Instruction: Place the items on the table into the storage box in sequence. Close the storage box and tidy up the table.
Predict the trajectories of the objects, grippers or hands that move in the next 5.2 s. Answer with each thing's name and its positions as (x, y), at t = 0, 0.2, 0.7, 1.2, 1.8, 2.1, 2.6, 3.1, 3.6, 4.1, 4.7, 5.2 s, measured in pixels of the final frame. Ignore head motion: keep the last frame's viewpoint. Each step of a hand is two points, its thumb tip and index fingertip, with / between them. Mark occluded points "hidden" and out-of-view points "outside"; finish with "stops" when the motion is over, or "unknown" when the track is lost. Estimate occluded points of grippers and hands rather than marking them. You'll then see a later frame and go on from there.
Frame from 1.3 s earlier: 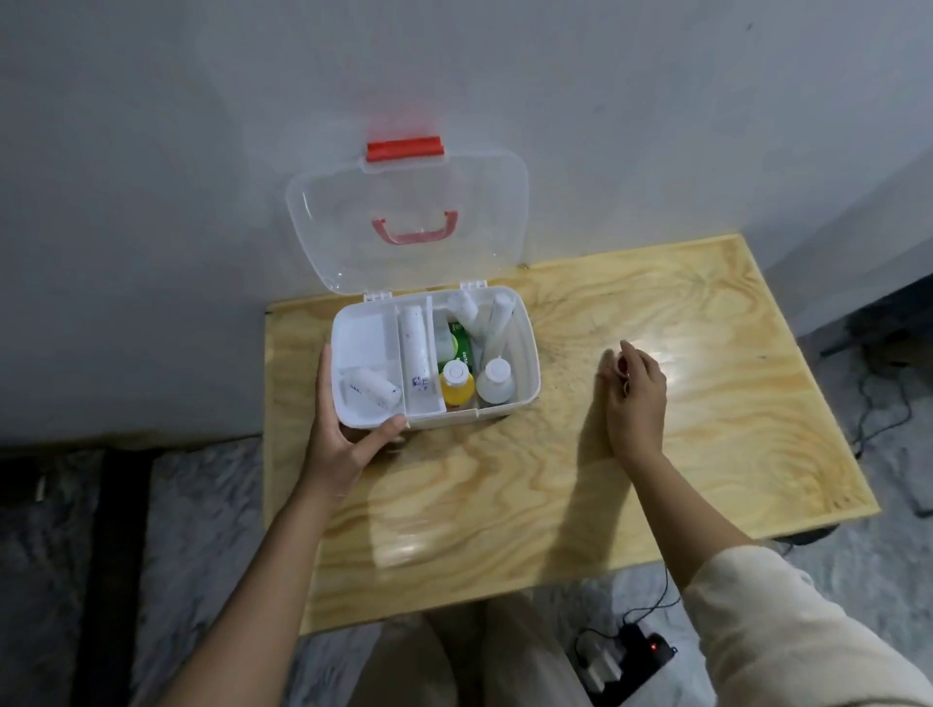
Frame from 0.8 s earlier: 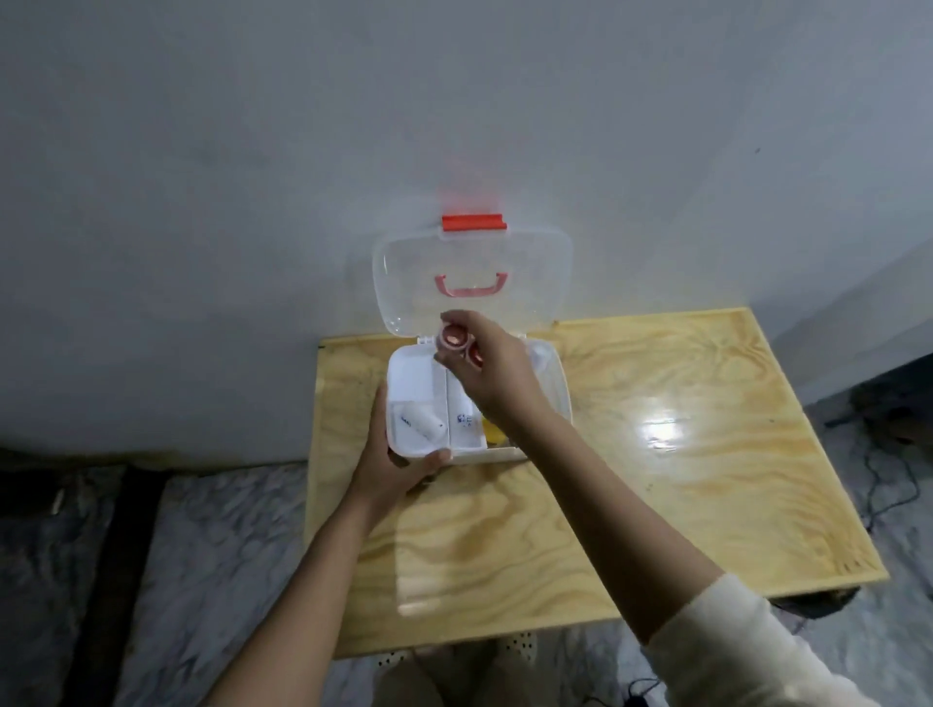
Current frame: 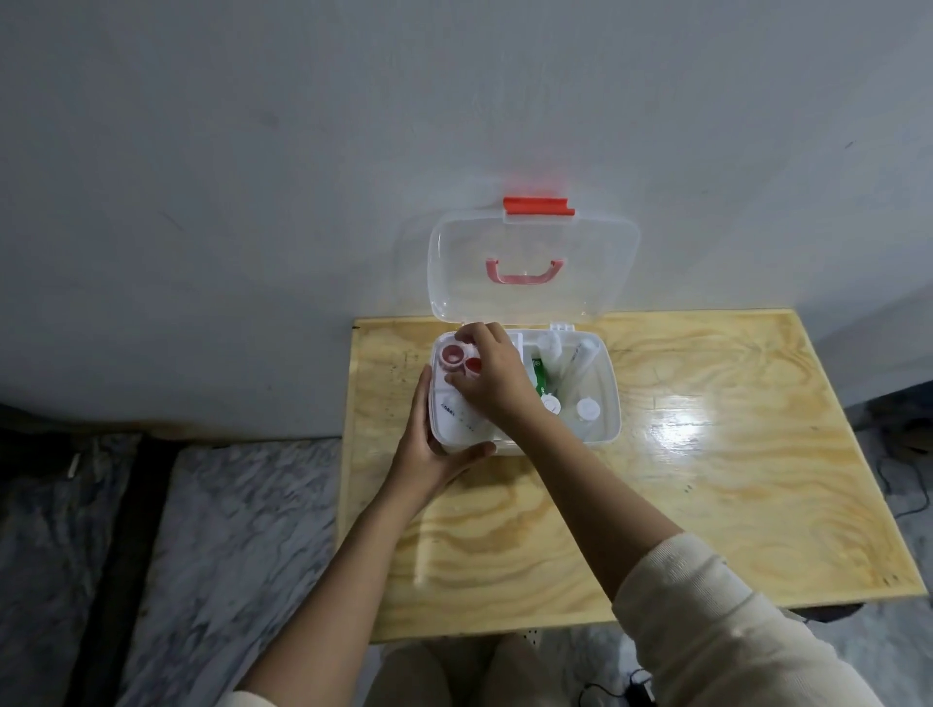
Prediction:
clear plastic first-aid box with red handle and latch: (525, 389) (525, 388) (524, 388) (520, 389) (531, 391) (533, 389) (525, 365) (532, 369) (530, 366) (528, 364) (584, 346) (604, 329)
small red and white tape roll: (474, 366) (477, 365) (475, 365) (497, 369) stops
left hand: (484, 453)/(438, 372) (493, 451)/(441, 366) (491, 444)/(438, 362) (500, 447)/(454, 362) (500, 445)/(446, 365) (505, 438)/(453, 376) (495, 431)/(451, 357) (492, 400)/(445, 353) (493, 400)/(452, 351) (482, 393)/(448, 349) (546, 362)/(501, 325) (572, 343)/(526, 313)
right hand: (456, 374)/(460, 340) (466, 373)/(466, 351) (468, 363)/(468, 357) (519, 305)/(517, 290) (603, 293)/(604, 267) (591, 399)/(599, 374) (575, 406)/(582, 382) (570, 429)/(566, 413) (533, 418)/(545, 360) (566, 375)/(579, 332) (641, 341)/(668, 324) (662, 318)/(687, 301)

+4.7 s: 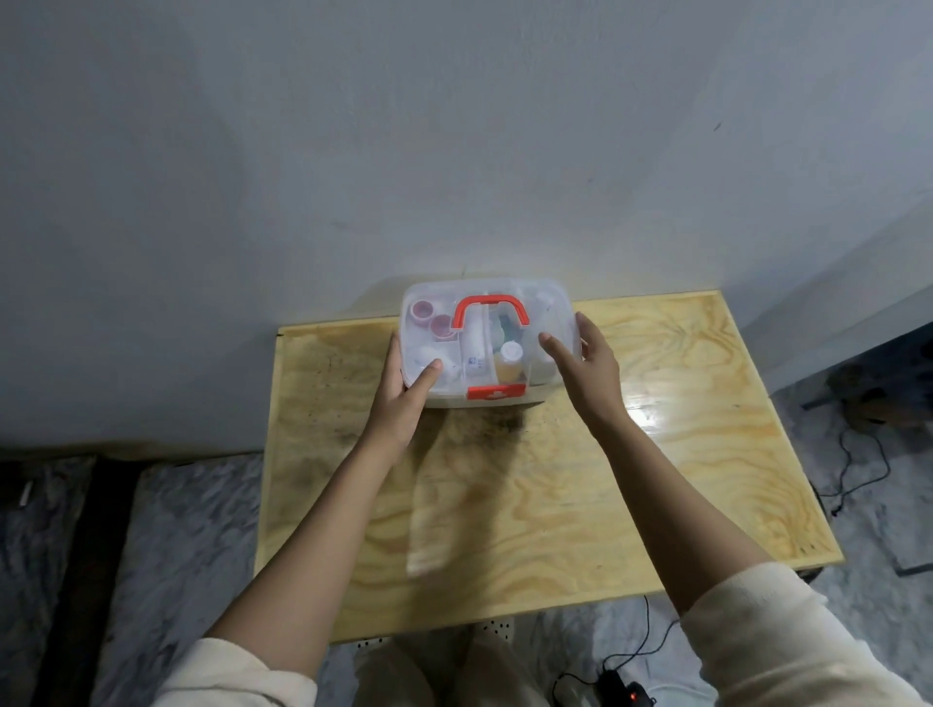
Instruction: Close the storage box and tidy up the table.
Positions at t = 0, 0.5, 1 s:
clear plastic first-aid box with red handle and latch: (490, 340) (511, 322) (511, 323)
left hand: (445, 357)/(411, 324) (473, 337)/(438, 310) (472, 333)/(429, 297)
right hand: (542, 331)/(575, 312) (565, 307)/(595, 288) (561, 305)/(583, 291)

